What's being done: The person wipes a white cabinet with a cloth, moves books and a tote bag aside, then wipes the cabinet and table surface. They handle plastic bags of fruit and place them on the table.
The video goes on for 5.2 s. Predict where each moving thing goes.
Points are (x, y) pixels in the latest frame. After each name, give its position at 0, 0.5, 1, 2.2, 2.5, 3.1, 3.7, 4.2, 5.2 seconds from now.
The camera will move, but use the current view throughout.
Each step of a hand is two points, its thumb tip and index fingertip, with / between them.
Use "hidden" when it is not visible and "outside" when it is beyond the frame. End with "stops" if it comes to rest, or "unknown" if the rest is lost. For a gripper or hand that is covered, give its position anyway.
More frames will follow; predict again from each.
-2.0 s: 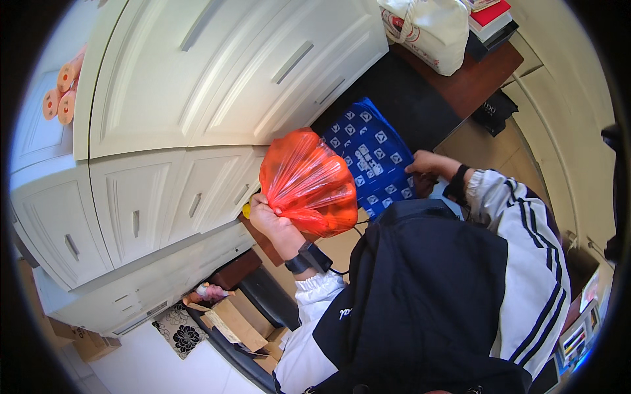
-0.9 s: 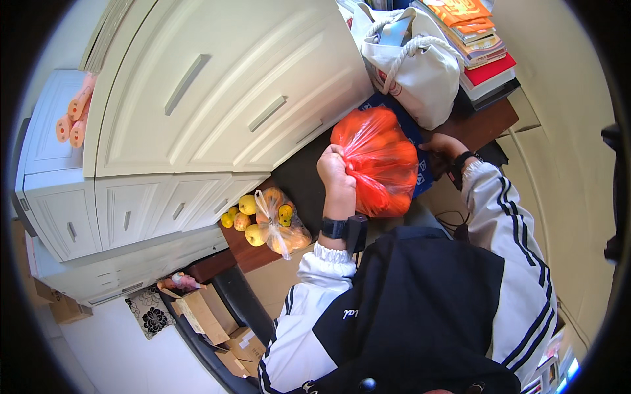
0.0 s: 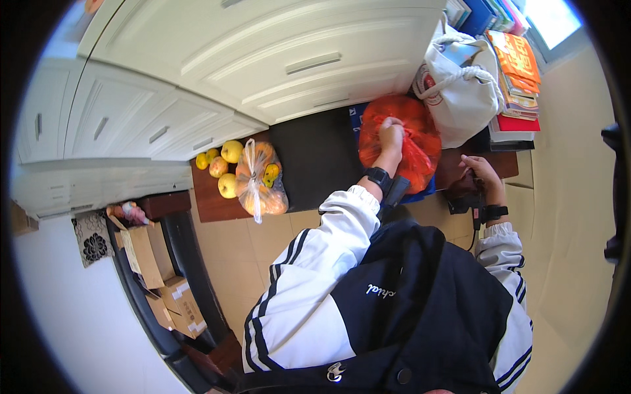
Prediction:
dark brown cloth: (463, 187) (367, 154) (343, 163) (292, 141) (294, 140) (309, 189) (329, 142) (333, 198) (317, 188)
left hand: (398, 131)/(402, 124) (326, 157)/(331, 152) (304, 170)/(307, 167) (291, 180)/(294, 178) (300, 205)/(301, 202) (286, 200)/(289, 193) (289, 201)/(288, 195) (289, 184)/(287, 181) (284, 183)/(282, 181)
right hand: (463, 155)/(461, 166) (381, 156)/(369, 140) (333, 173)/(341, 153) (289, 150)/(279, 136) (292, 151)/(281, 141) (310, 204)/(298, 198) (324, 152)/(315, 139) (340, 201)/(335, 191) (310, 202)/(299, 189)

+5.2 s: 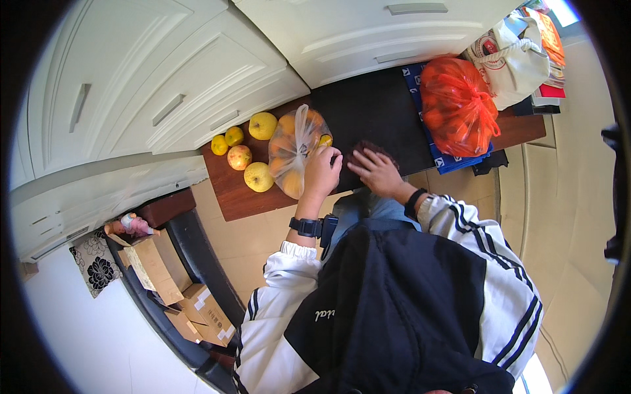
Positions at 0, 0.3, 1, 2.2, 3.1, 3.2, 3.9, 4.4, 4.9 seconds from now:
dark brown cloth: (371, 160) (395, 124) (356, 175) (402, 183) (361, 157) (360, 150) (335, 105) (350, 167) (357, 156)
clear plastic bag of fruit: (299, 151) (299, 151) (304, 150) (397, 117) (399, 109) stops
left hand: (340, 156)/(337, 155) (344, 155)/(342, 154) (312, 157)/(287, 147) (392, 104)/(390, 99) (321, 170)/(303, 147) (322, 180)/(301, 153) (326, 188)/(305, 158) (318, 183)/(306, 154) (315, 182)/(307, 152)
right hand: (364, 176)/(351, 162) (390, 136)/(380, 117) (360, 193)/(341, 188) (405, 194)/(387, 186) (357, 173)/(346, 151) (353, 164)/(343, 140) (320, 114)/(318, 92) (347, 185)/(336, 167) (350, 165)/(344, 146)

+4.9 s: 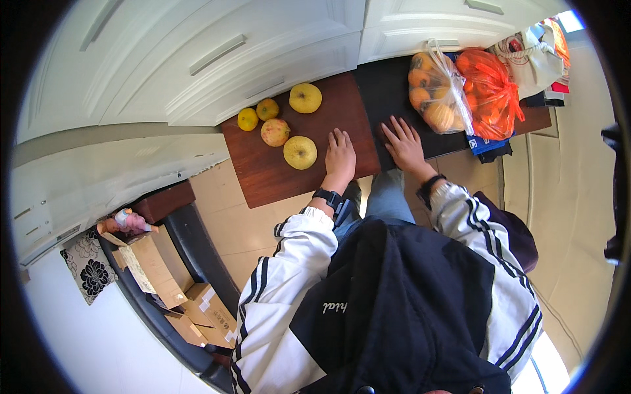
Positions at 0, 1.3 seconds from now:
dark brown cloth: (396, 135) (389, 163)
right hand: (389, 145)/(384, 125) (386, 176)/(385, 159)

